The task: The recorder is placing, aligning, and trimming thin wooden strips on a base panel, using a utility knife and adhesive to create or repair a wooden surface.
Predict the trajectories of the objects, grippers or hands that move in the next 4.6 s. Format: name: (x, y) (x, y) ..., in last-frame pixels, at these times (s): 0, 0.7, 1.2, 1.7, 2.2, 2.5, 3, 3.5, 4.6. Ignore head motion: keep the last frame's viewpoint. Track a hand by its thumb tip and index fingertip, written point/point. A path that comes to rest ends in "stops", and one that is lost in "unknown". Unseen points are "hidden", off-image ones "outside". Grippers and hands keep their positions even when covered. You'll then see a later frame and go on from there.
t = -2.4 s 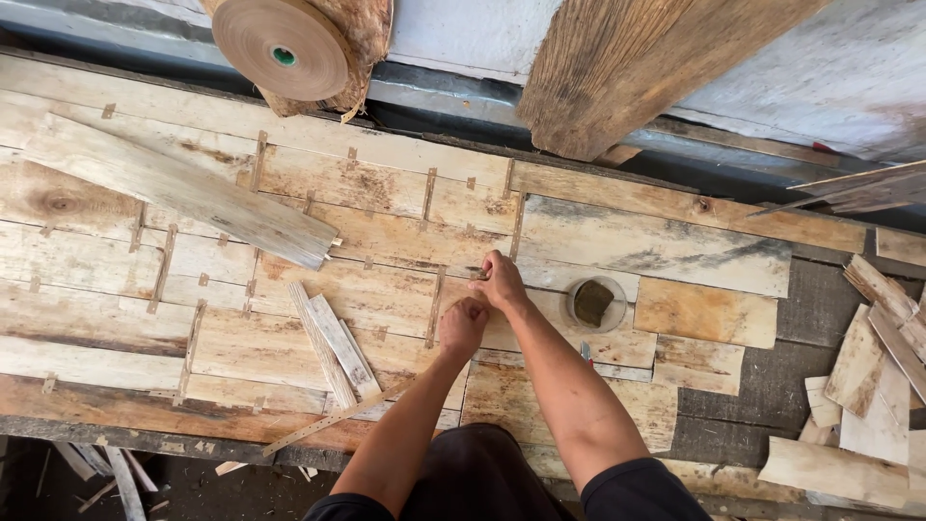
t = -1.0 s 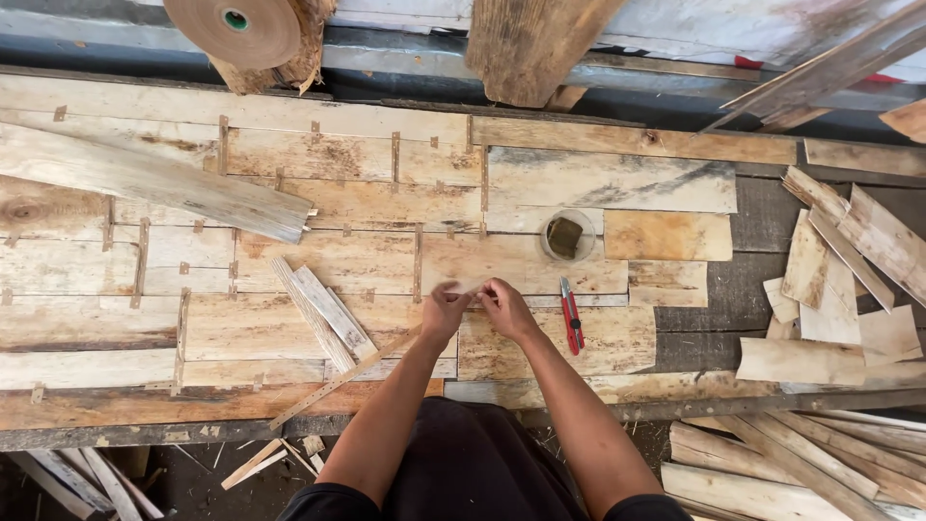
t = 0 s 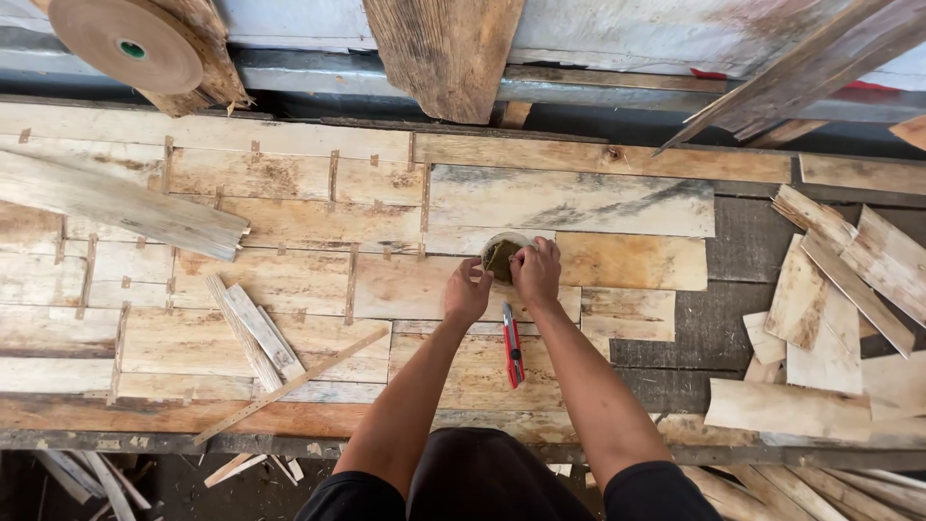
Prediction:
clear plastic cup with sponge: (505, 256) (520, 283) (524, 290) stops
small piece of brown paper tape: (509, 259) (525, 282) (533, 243) (530, 244) (525, 236) (495, 230) stops
left hand: (490, 272)/(478, 261) (509, 301)/(492, 280) (486, 264)/(482, 241) (482, 264)/(483, 232) (479, 267)/(484, 233) (477, 267)/(484, 232) (473, 269)/(483, 232) (472, 270)/(483, 233) (473, 270)/(488, 228)
right hand: (515, 260)/(518, 257) (528, 278)/(538, 277) (532, 239)/(545, 241) (530, 240)/(540, 242) (526, 231)/(536, 229) (496, 226)/(503, 225) (492, 226)/(497, 223) (492, 226)/(497, 224) (491, 231)/(499, 213)

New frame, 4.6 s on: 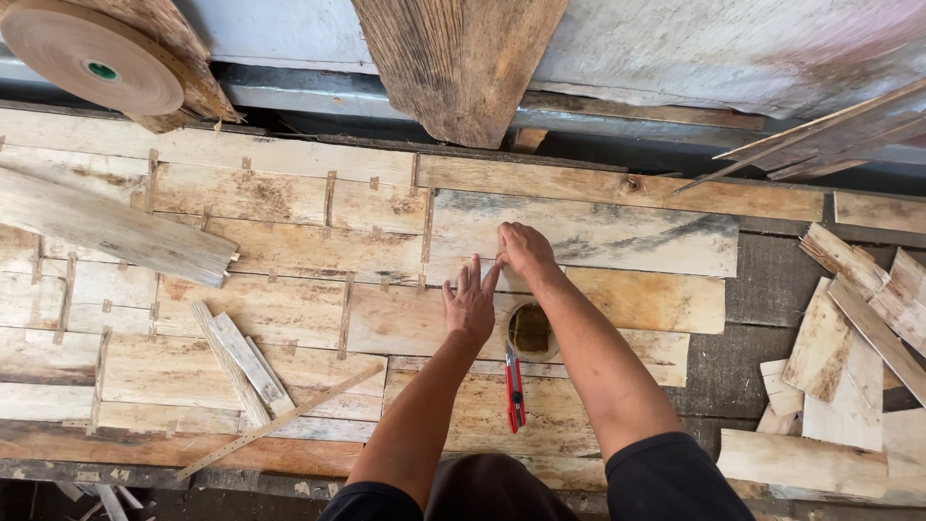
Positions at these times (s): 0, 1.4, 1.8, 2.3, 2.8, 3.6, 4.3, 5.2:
left hand: (478, 304)/(496, 260) (483, 300)/(485, 265) (484, 298)/(485, 266) (482, 299)/(485, 265) (480, 304)/(487, 267) (487, 373)/(482, 333) (474, 370)/(482, 332) (474, 360)/(466, 314)
right hand: (499, 262)/(509, 244) (496, 269)/(506, 243) (493, 270)/(505, 244) (491, 256)/(507, 242) (510, 250)/(508, 248) (582, 334)/(586, 321) (546, 353)/(571, 330) (542, 348)/(569, 326)

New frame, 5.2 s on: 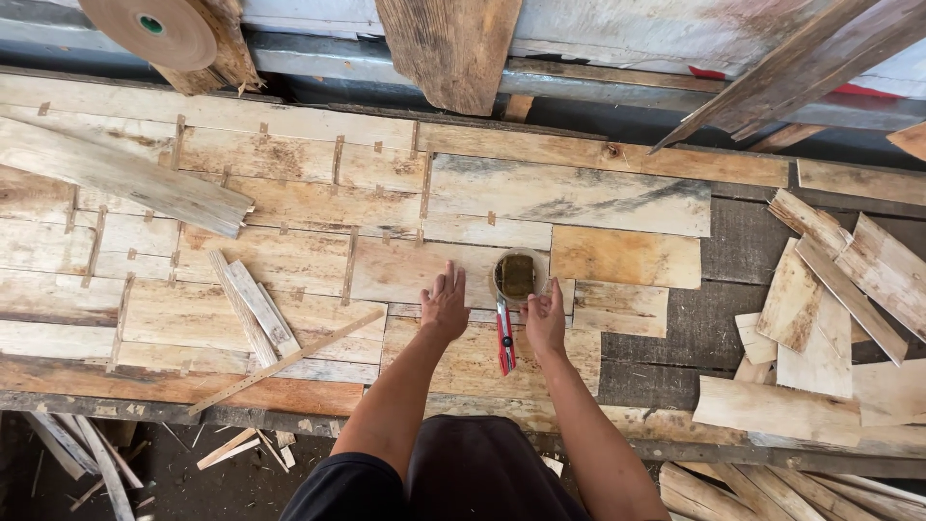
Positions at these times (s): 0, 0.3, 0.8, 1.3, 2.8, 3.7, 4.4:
clear plastic cup with sponge: (518, 276) (531, 265) (543, 255) stops
long strip of brown paper tape: (288, 360) (288, 360) (288, 360) (288, 360) (282, 364) (271, 366) (412, 317)
left hand: (466, 311)/(458, 268) (464, 312)/(459, 270) (466, 309)/(460, 277) (443, 317)/(442, 298) (356, 329)/(353, 320) (358, 333)/(355, 327) (416, 312)/(417, 312)
right hand: (530, 298)/(555, 279) (541, 287)/(553, 274) (529, 295)/(527, 300) (478, 315)/(478, 309) (371, 330)/(372, 307) (363, 325)/(364, 321) (492, 299)/(500, 290)

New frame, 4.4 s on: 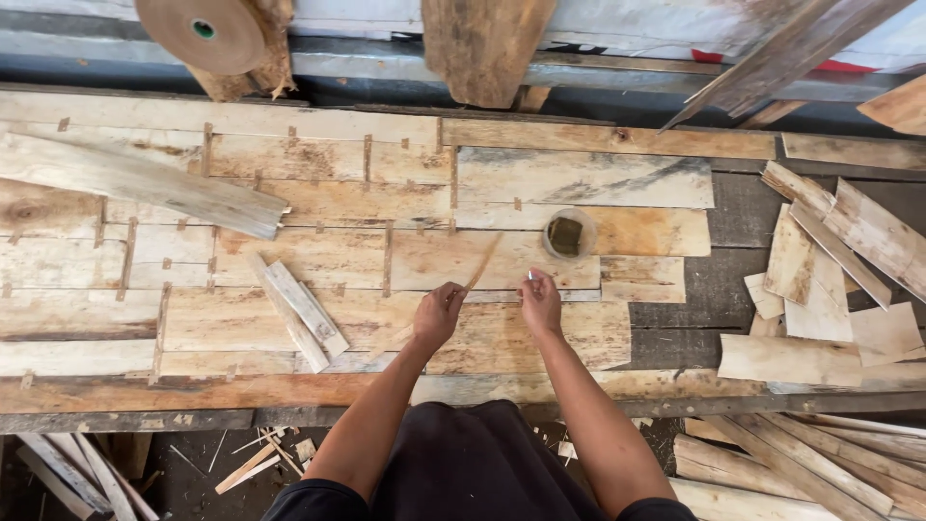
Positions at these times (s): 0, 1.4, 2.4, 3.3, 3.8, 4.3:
long strip of brown paper tape: (463, 294) (570, 224) (555, 246) (522, 265) (528, 265) (511, 289)
left hand: (462, 292)/(461, 293) (551, 245)/(543, 261) (543, 267)/(525, 290) (484, 299)/(474, 324) (494, 309)/(483, 332) (486, 337)/(482, 346)
right hand: (527, 277)/(532, 269) (563, 235)/(589, 228) (554, 238)/(580, 231) (568, 225)/(583, 235) (562, 213)/(563, 210) (542, 230)/(546, 230)

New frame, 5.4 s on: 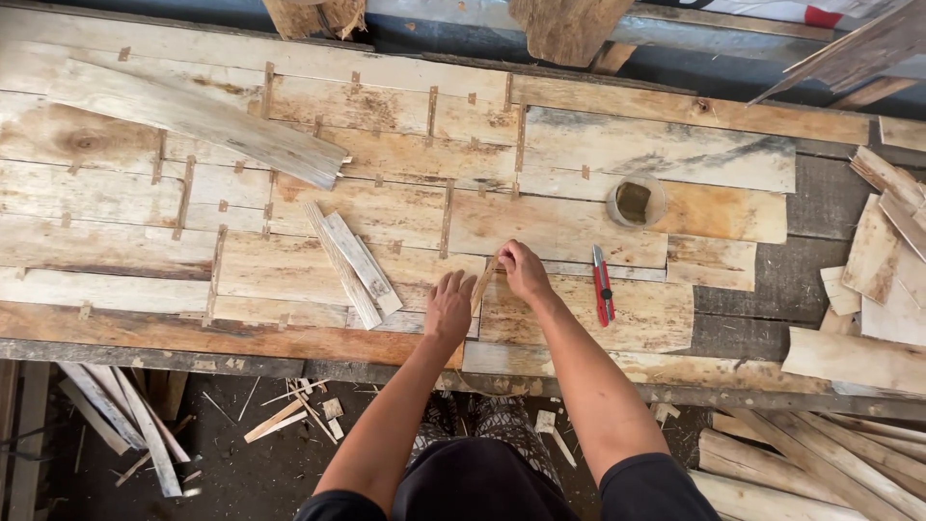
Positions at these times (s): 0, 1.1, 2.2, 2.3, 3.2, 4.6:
long strip of brown paper tape: (477, 291) (470, 323) stops

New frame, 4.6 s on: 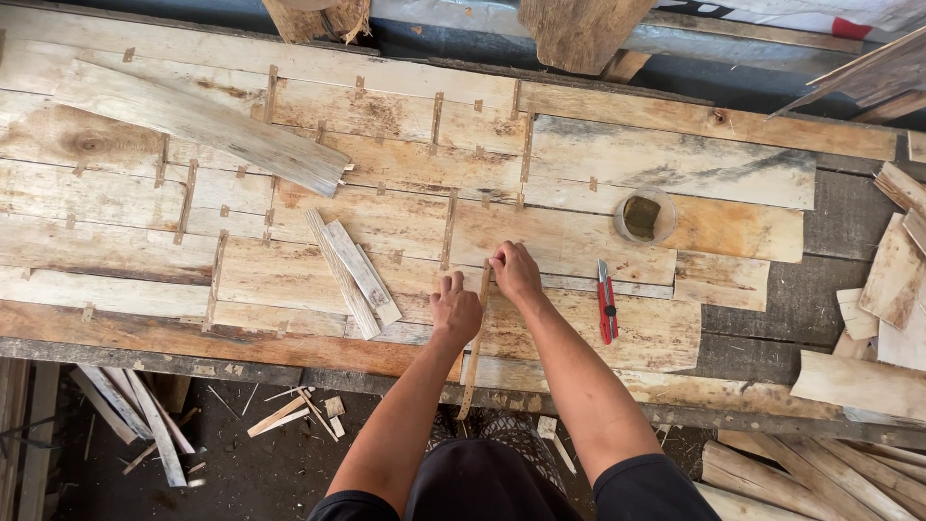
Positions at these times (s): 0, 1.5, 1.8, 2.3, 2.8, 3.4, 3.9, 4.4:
left hand: (478, 307)/(468, 307) (478, 305)/(471, 308) (478, 305)/(472, 307) (478, 304)/(470, 307) (478, 306)/(470, 306) (483, 317)/(476, 311) (488, 313)/(475, 311) (485, 331)/(472, 340)
right hand: (491, 261)/(499, 257) (486, 268)/(501, 268) (486, 271)/(505, 266) (483, 277)/(501, 267) (482, 282)/(501, 266) stops

